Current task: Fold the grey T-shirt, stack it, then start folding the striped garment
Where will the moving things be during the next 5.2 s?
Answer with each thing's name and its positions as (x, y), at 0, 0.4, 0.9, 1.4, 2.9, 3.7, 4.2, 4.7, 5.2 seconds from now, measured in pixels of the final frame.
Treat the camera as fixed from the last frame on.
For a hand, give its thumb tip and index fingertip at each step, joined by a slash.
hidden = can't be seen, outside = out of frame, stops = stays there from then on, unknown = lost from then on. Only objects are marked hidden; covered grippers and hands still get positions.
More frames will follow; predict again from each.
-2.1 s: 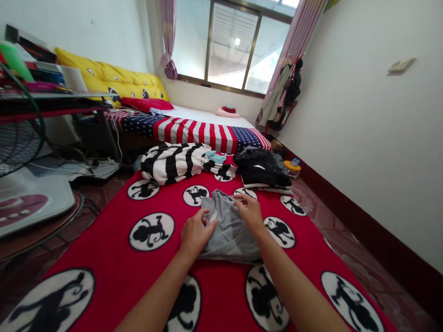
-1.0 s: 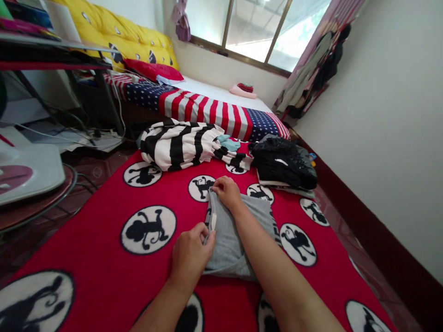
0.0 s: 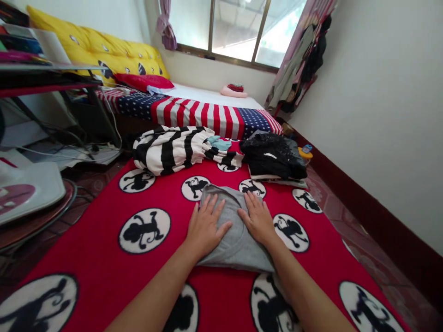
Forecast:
grey T-shirt: (233, 231) (232, 229) (277, 184) (280, 144) stops
black-and-white striped garment: (174, 149) (174, 149) (174, 149) (174, 149) (176, 150) (182, 146) (207, 193) (216, 205) (207, 197)
left hand: (230, 222)/(226, 201) (210, 210)/(211, 200) (205, 206)/(207, 200) (208, 206)/(212, 202) (164, 151)/(149, 145) (178, 180)/(181, 180) unknown
right hand: (239, 208)/(241, 194) (261, 218)/(265, 218) (306, 159)/(303, 154) (253, 166)/(260, 170) (223, 198)/(220, 196) (225, 193)/(223, 191) (228, 193)/(229, 183) (245, 187)/(248, 179) (218, 209)/(219, 192)

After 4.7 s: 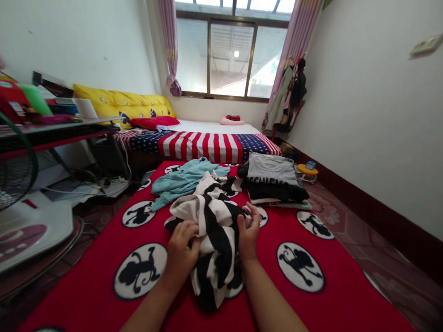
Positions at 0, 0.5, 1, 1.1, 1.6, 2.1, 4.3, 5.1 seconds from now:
black-and-white striped garment: (213, 235) (200, 228) (208, 254) (209, 257) (210, 250) (231, 242) (191, 237) (196, 249)
left hand: (199, 238)/(203, 235) (228, 290)/(240, 283) (188, 227)/(182, 214) (194, 234)/(189, 216) (159, 229)/(158, 214) (146, 223)/(138, 215) (131, 175)/(139, 179) (177, 242)/(174, 229)
right hand: (241, 214)/(245, 205) (216, 240)/(216, 221) (211, 261)/(209, 248) (213, 242)/(212, 224) (242, 205)/(243, 201) (335, 211)/(379, 198) (284, 196)/(266, 188) (210, 237)/(220, 209)

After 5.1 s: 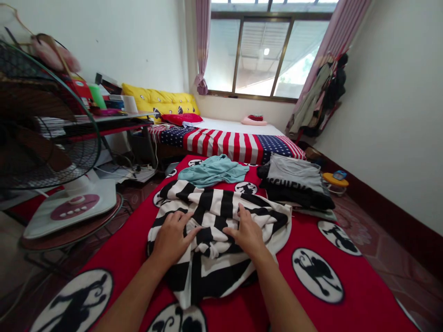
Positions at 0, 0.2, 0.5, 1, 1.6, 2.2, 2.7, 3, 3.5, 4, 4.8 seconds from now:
black-and-white striped garment: (215, 235) (214, 236) (211, 238) (215, 243) (211, 234) (209, 228) (206, 234) (203, 237) (221, 247) (219, 253) (222, 258)
left hand: (198, 227)/(196, 215) (172, 244)/(179, 230) (171, 240)/(173, 236) (195, 233)/(197, 227) (201, 183)/(200, 170) (210, 229)/(213, 216) (158, 245)/(181, 235) (161, 241)/(184, 234) (167, 243)/(170, 248) (189, 246)/(197, 241) (207, 319)/(222, 312)
right hand: (227, 228)/(238, 205) (237, 220)/(238, 213) (246, 209)/(242, 212) (255, 210)/(258, 219) (259, 202)/(265, 183) (215, 237)/(214, 223) (192, 313)/(178, 280) (222, 304)/(206, 312) (353, 294)/(351, 296) (287, 245)/(282, 233) (314, 271)/(314, 271)

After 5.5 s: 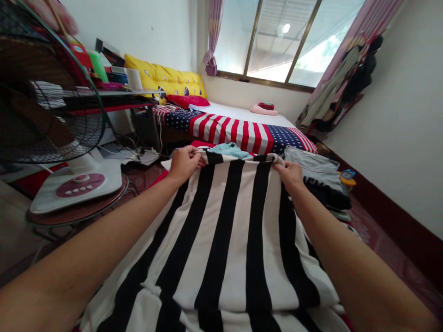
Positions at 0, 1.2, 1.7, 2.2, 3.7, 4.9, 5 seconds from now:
black-and-white striped garment: (221, 235) (226, 230) (231, 241) (232, 234) (219, 245) (223, 251) (224, 251)
left hand: (202, 157)/(204, 156) (212, 215)/(212, 198) (210, 220)/(209, 203) (208, 222)/(209, 205) unknown

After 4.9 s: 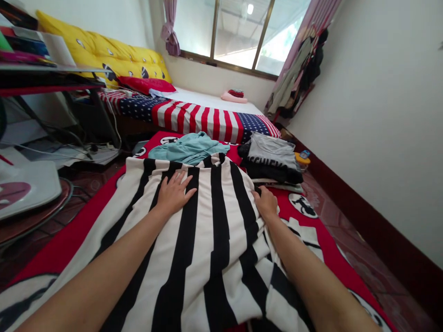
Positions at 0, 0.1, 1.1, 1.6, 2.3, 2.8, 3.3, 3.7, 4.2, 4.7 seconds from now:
black-and-white striped garment: (197, 240) (198, 239) (198, 246) (201, 247) (202, 241) (195, 249) (196, 249) (196, 244) (195, 243) (188, 248)
left hand: (195, 188)/(192, 176) (195, 188)/(192, 176) (194, 189)/(192, 176) (195, 188)/(192, 176) (181, 222)/(183, 203) outside (126, 326)/(141, 307) (193, 281)/(202, 251) (193, 282)/(202, 252) (183, 267)/(189, 246)
right hand: (255, 191)/(259, 188) (260, 191)/(264, 189) (277, 279)/(287, 295) (264, 233)/(267, 241) (222, 218)/(221, 219) (221, 218)/(219, 218) (304, 253)/(299, 246) (319, 289)/(323, 277) unknown

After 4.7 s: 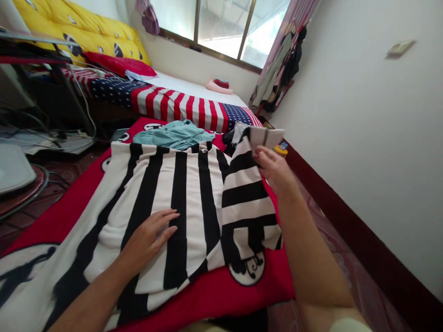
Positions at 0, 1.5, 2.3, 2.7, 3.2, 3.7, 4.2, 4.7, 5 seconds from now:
black-and-white striped garment: (180, 217) (178, 214) (177, 207) (188, 190) (187, 191) (188, 193) (191, 190) stops
left hand: (176, 229)/(180, 216) (182, 292)/(191, 264) (39, 309)/(86, 270) (102, 200)/(100, 196) (115, 196)/(109, 195) (94, 194)/(94, 183) (102, 223)/(120, 223) (152, 199)/(157, 188) (151, 203)/(149, 208)

